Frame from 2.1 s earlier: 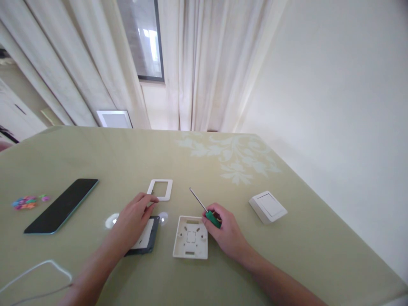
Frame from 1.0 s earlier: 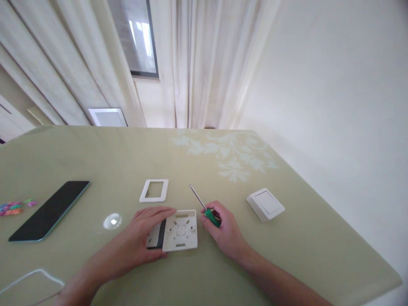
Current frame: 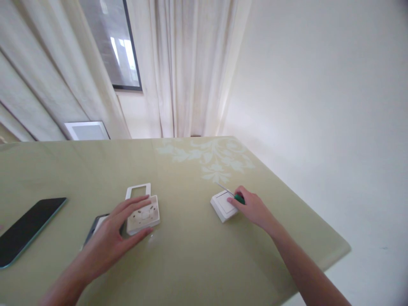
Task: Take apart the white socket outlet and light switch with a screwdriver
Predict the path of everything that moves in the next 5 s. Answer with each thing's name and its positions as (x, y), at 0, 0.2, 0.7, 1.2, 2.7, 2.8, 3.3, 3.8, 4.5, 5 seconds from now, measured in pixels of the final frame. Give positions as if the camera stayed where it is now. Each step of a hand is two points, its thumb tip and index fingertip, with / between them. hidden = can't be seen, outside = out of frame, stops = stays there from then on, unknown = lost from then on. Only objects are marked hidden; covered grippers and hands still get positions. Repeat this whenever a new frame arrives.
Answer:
green-handled screwdriver: (237, 197) (223, 196) (210, 183) (214, 184) (214, 197) (211, 200) (211, 202) (213, 205) stops
light switch body: (225, 206) (213, 214) (213, 220) (202, 233) (194, 235) (191, 237) (189, 236) (188, 237) stops
white switch cover frame: (226, 203) (214, 212) (214, 218) (202, 233) (185, 189) stops
white switch rocker: (230, 201) (218, 209) (218, 216) (208, 228) (197, 232) (194, 234) (193, 235) (193, 236) (192, 231) (192, 231)
white switch rocker: (223, 205) (211, 213) (210, 221) (198, 233) (188, 237) (185, 240) (186, 243) (186, 243) (181, 235) (181, 235)
left hand: (149, 227)/(150, 202) (185, 241)/(189, 217) (209, 235)/(209, 206) (192, 249)/(197, 218) (194, 244)/(198, 217) (192, 246)/(198, 219) (196, 244)/(200, 218) (197, 243)/(200, 219) (157, 216)/(152, 198) (143, 226)/(141, 206)
right hand: (230, 198)/(235, 199) (216, 197)/(220, 200) (206, 189)/(204, 189) (216, 183)/(214, 174) (202, 192)/(213, 183) (199, 195)/(209, 185) (200, 208)/(212, 191) (202, 212)/(217, 197) (205, 210)/(217, 197) (204, 208)/(216, 196)

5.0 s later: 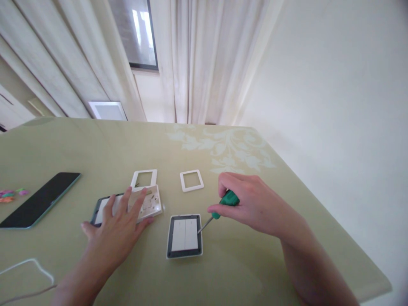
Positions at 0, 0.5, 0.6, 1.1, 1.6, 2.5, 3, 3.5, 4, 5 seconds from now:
green-handled screwdriver: (219, 212) (218, 212) (218, 212) (217, 214) (214, 222) (224, 228) (221, 252) (233, 269) (238, 267) (239, 260)
white socket back box: (146, 202) (140, 198) (138, 197) (133, 196) stops
grey and white socket plate: (108, 210) (105, 204) (104, 204) (100, 204) stops
light switch body: (185, 236) (185, 236) (185, 236) (186, 237) (180, 236) (184, 246) (186, 245) (188, 247) (187, 246) (182, 242)
white switch rocker: (191, 234) (191, 234) (191, 234) (191, 233) (185, 236) (190, 250) (193, 250) (194, 248) (193, 245) (190, 198)
left hand: (146, 212)/(147, 191) (135, 207)/(141, 196) (129, 205)/(138, 195) (197, 239)/(198, 210) (190, 242)/(198, 219) (197, 262)/(204, 240) (199, 259)/(205, 238) (197, 256)/(201, 239) (196, 252)/(199, 235) (199, 209)/(194, 195)
right hand: (208, 210)/(224, 200) (208, 210)/(224, 200) (208, 210)/(224, 200) (206, 212)/(216, 206) (197, 221)/(213, 222) (220, 221)/(228, 223) (221, 254)/(232, 247) (241, 283)/(233, 256) (243, 274)/(237, 256) (240, 271)/(235, 254)

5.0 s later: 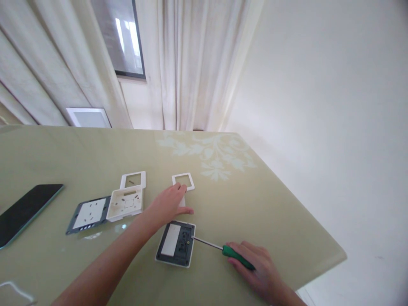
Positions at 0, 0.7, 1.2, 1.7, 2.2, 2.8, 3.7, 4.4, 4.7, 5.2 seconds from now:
green-handled screwdriver: (229, 251) (228, 253) (216, 239) (210, 237) (213, 230) (226, 222) (220, 190) (220, 188) (218, 181) (202, 193)
light switch body: (177, 244) (177, 244) (181, 242) (181, 240) (179, 241) (180, 241) (179, 242) (179, 242) (179, 242) (177, 227)
white switch rocker: (182, 201) (173, 196) (178, 193) stops
white switch rocker: (171, 240) (171, 240) (176, 241) (178, 241) (176, 242) (176, 237) (173, 198) (172, 193) stops
left hand: (191, 210)/(186, 197) (176, 201)/(180, 192) (188, 250)/(189, 219) (189, 246)/(189, 219) (188, 244)/(190, 219) (188, 245)/(185, 223) (184, 210)/(188, 189) (182, 196)/(184, 187) (180, 211)/(184, 199) (184, 237)/(184, 210)
right hand: (230, 260)/(225, 247) (231, 262)/(226, 249) (219, 246)/(218, 235) (213, 245)/(222, 239) (211, 231)/(217, 237) (224, 223)/(228, 228) (221, 188)/(213, 195) (220, 191)/(216, 192) (224, 180)/(228, 171) (192, 186)/(197, 186)

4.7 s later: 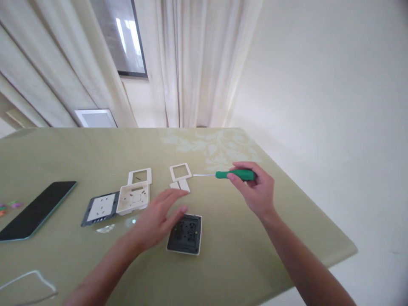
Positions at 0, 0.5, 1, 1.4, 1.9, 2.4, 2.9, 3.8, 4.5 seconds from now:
green-handled screwdriver: (222, 175) (205, 186) (198, 193) (197, 194) (195, 199) (195, 199) (195, 200) (199, 197) (194, 196)
light switch body: (185, 235) (183, 220) stops
left hand: (185, 204)/(189, 193) (189, 229)/(189, 204) stops
right hand: (228, 173)/(232, 165) (196, 180)/(200, 179) (189, 192)/(192, 191) (185, 190)/(196, 191) (190, 193)/(197, 195) (194, 195)/(189, 190) (192, 196)/(189, 193) (197, 186)/(203, 188) (192, 198)/(179, 181)

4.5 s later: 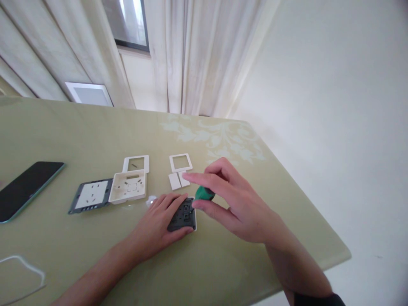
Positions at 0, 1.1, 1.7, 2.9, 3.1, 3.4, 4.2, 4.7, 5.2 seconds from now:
green-handled screwdriver: (201, 197) (192, 192) (207, 191) (188, 192) (189, 202) (195, 213) (213, 256) (216, 273) (209, 228)
left hand: (188, 225)/(189, 199) (191, 205)/(191, 198) (195, 203)/(189, 210) (182, 232)/(185, 203) (181, 231)/(186, 203) (182, 230)/(186, 207) (180, 231)/(185, 202) (181, 229)/(185, 202) (182, 233)/(186, 203)
right hand: (198, 199)/(184, 179) (188, 203)/(175, 175) (190, 196)/(180, 168) (182, 201)/(168, 177) (188, 213)/(173, 203) (199, 227)/(199, 231) (217, 300)/(206, 297) (225, 296)/(220, 299) outside/(210, 251)

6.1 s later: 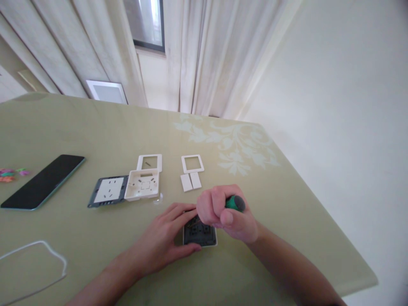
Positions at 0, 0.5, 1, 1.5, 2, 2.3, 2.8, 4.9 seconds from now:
green-handled screwdriver: (226, 205) (225, 203) (213, 213) (206, 216) (204, 228) (209, 218) stops
right hand: (215, 231)/(224, 221) (215, 229)/(225, 219) (198, 226)/(215, 211) (192, 226)/(199, 207) (199, 236)/(191, 217) (193, 225)/(204, 214) (195, 218)/(211, 212) (198, 228)/(202, 214)

